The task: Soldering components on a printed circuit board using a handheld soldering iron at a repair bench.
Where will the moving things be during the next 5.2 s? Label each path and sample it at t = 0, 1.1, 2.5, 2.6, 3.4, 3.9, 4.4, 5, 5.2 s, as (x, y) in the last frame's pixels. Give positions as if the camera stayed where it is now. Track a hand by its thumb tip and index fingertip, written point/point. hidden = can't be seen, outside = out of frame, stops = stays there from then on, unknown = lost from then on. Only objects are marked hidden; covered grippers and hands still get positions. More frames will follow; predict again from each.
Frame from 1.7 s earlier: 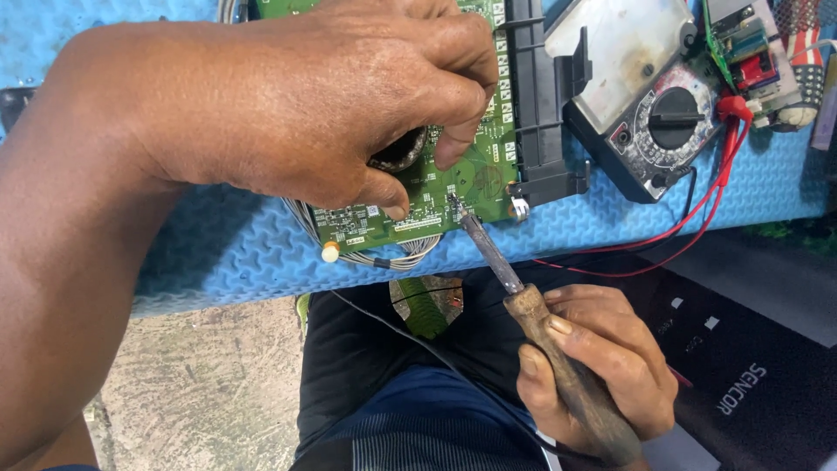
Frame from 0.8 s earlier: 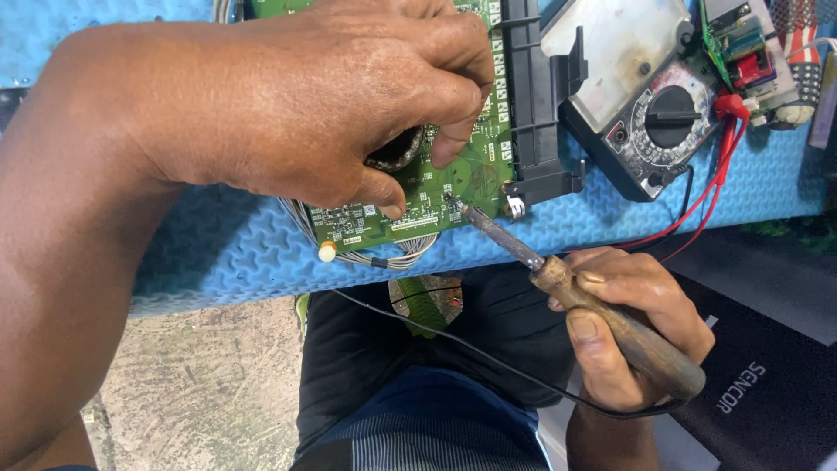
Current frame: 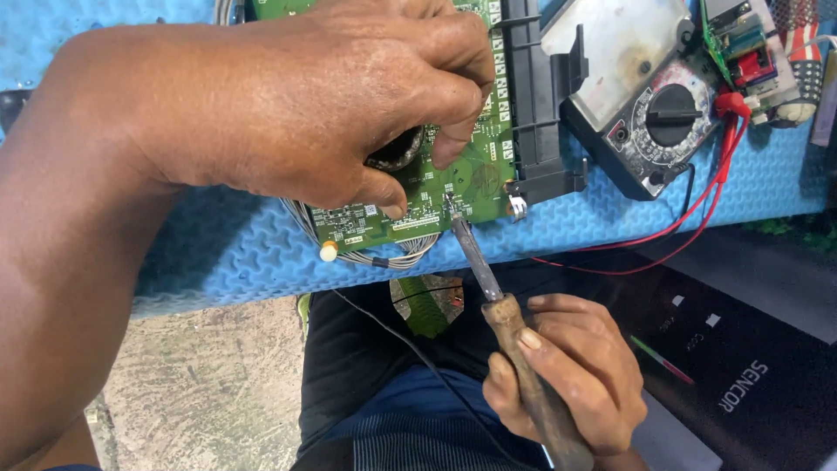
soldering iron with wooden handle: (513, 338) (455, 340) (562, 305) (563, 305) (576, 291) (531, 331) (491, 335) (504, 334) (537, 326)
left hand: (394, 222)/(426, 158) (388, 220)/(432, 158) (390, 223)/(422, 148) (390, 223)/(422, 147) (388, 226)/(422, 147) (389, 225)/(429, 148) (390, 222)/(442, 151) (387, 222)/(438, 146) (384, 223)/(434, 150)
right hand: (495, 357)/(525, 343) (437, 366)/(462, 352) (565, 336)/(584, 308) (565, 334)/(583, 307) (583, 315)/(596, 284) (519, 357)/(547, 338) (470, 361)/(507, 351) (482, 359)/(523, 358) (515, 352)/(555, 346)

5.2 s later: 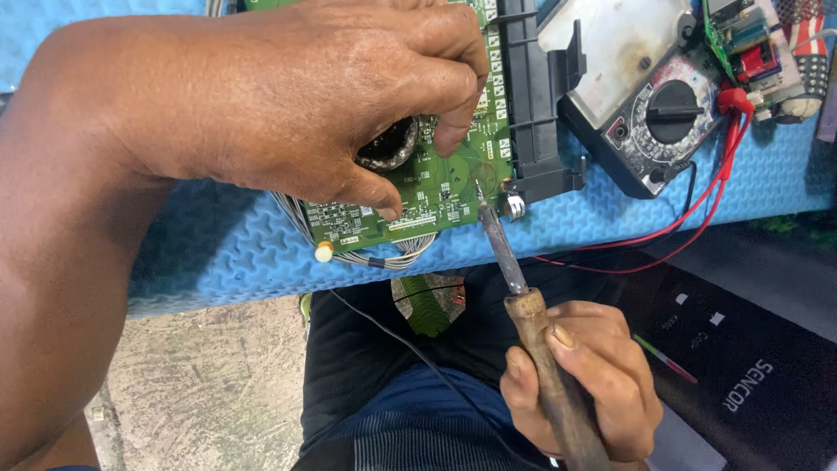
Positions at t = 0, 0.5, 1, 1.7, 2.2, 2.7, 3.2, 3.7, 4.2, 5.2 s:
soldering iron with wooden handle: (535, 327) (523, 335) (519, 332) (536, 334) (559, 323) (569, 312) (584, 291) (578, 290) (560, 298) (554, 310)
left hand: (382, 224)/(431, 150) (376, 225)/(422, 148) (381, 220)/(431, 149) (378, 223)/(417, 149) (393, 219)/(425, 168) (385, 219)/(417, 157) (383, 219)/(414, 157) (391, 208)/(423, 161) (426, 168)/(429, 163) (433, 174)/(416, 152)
right hand: (514, 353)/(554, 347) (505, 360)/(539, 346) (504, 356)/(538, 342) (522, 361)/(559, 343) (545, 356)/(574, 327) (556, 346)/(581, 313) (578, 320)/(595, 282) (578, 320)/(593, 282) (552, 328)/(575, 298) (539, 341)/(565, 309)

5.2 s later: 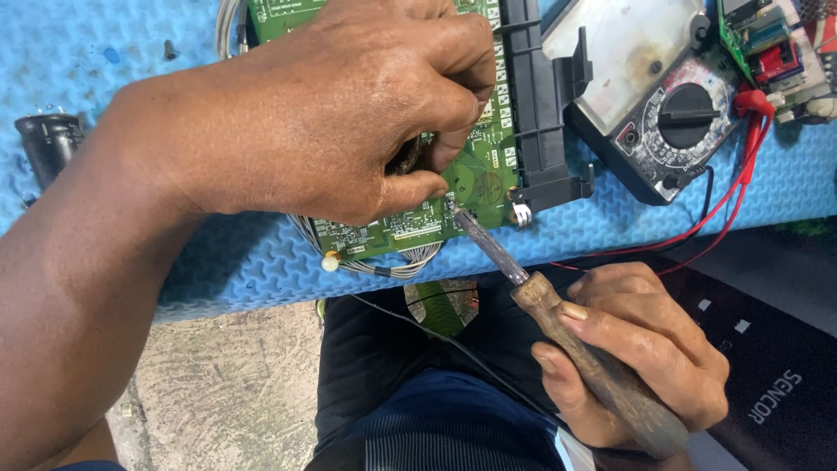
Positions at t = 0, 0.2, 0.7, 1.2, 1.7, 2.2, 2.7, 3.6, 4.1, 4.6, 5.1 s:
soldering iron with wooden handle: (558, 321) (559, 321) (571, 332) (586, 302) (597, 318) (602, 333) (615, 327) (607, 228) (602, 222) (600, 221) (595, 225)
left hand: (437, 182)/(418, 162) (437, 182)/(417, 160) (440, 180)/(427, 168) (457, 192)/(459, 173) (447, 179)/(457, 172) (456, 182)/(433, 177) (449, 185)/(426, 178) (338, 184)/(385, 172) (404, 257)/(413, 262) (419, 247)/(422, 245) (399, 244)/(403, 253)
right hand: (542, 352)/(570, 320) (541, 353)/(570, 323) (556, 365)/(588, 337) (584, 351)/(618, 322) (587, 354)/(624, 330) (592, 367)/(633, 350) (606, 365)/(649, 351) (542, 273)/(597, 264) (547, 268)/(594, 259) (548, 268)/(592, 260) (547, 266)/(586, 262)

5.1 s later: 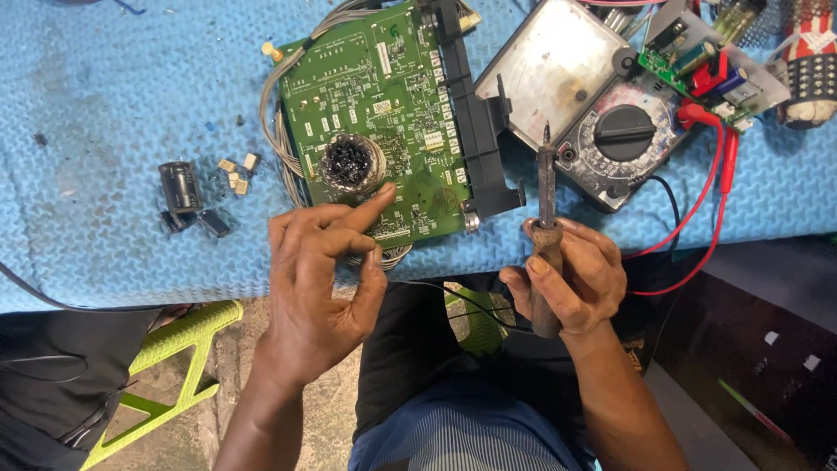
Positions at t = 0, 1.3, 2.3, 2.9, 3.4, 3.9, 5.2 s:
soldering iron with wooden handle: (545, 235) (558, 241) (557, 243) (556, 243) (555, 241) (556, 239) (550, 205)
left hand: (374, 247)/(365, 251) (317, 241)/(292, 205) (329, 232)/(297, 193) (331, 234)/(296, 196) (340, 243)/(291, 208) (328, 241)/(264, 225) (328, 221)/(273, 205)
right hand: (508, 272)/(534, 267) (519, 274)/(544, 272) (523, 273)/(543, 273) (524, 272)/(543, 272) (524, 271)/(541, 271) (524, 271)/(544, 269) (565, 278)/(577, 226)

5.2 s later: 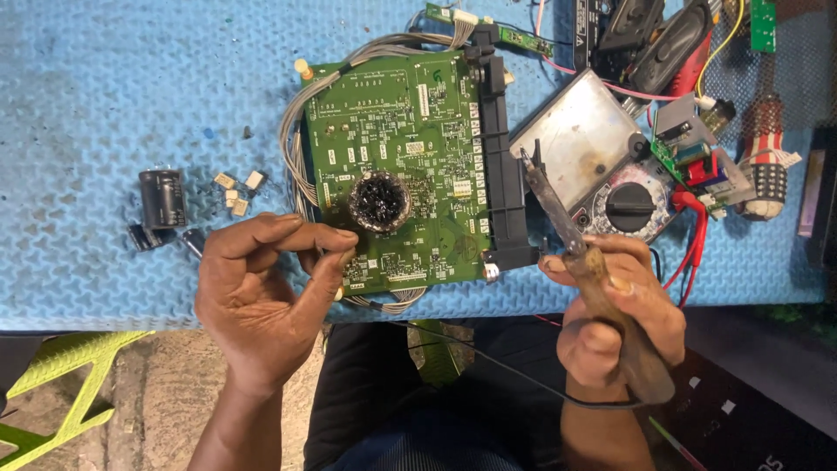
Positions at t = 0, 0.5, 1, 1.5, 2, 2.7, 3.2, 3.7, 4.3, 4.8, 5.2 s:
soldering iron with wooden handle: (590, 268) (573, 281) (559, 289) (557, 278) (554, 281) (551, 297) (545, 295) (539, 292) stops
left hand: (340, 252)/(286, 231) (328, 246)/(270, 223) (332, 249)/(266, 230) (306, 253)/(258, 256) (317, 253)/(264, 254) (340, 253)/(294, 249) (349, 253)/(308, 247) (327, 242)/(291, 239) (315, 244)/(275, 247) (343, 252)/(303, 249) (410, 266)/(397, 271)
right hand: (605, 342)/(615, 291) (586, 348)/(596, 302) (573, 354)/(580, 299) (572, 337)/(585, 289) (564, 344)/(579, 292) (559, 353)/(565, 301) (553, 353)/(557, 297) (551, 347)/(555, 291) (550, 348)/(552, 288) (546, 351)/(547, 289) (546, 341)/(542, 294)

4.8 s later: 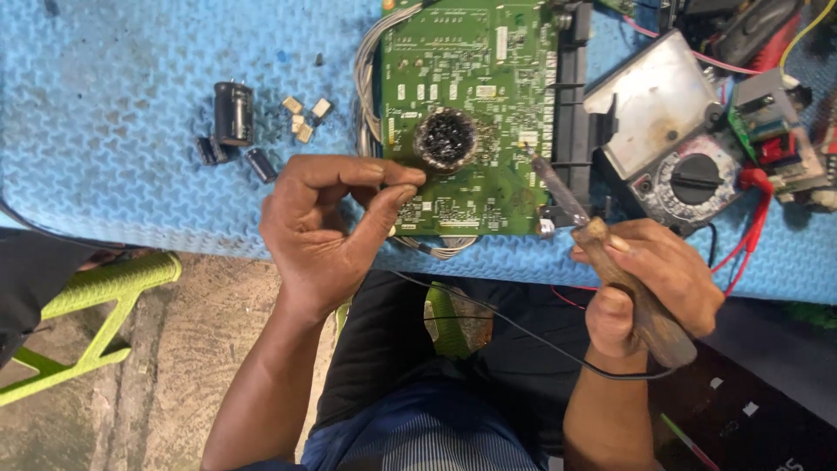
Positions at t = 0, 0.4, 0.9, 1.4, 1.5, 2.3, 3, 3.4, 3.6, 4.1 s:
left hand: (407, 190)/(373, 178) (469, 216)/(460, 214) (470, 202)/(481, 200) (468, 201)/(479, 195) (466, 202)/(478, 194) (439, 222)/(464, 213) (442, 221)/(462, 210) (447, 228)/(466, 210) (449, 226)/(470, 209) (404, 210)/(411, 213)

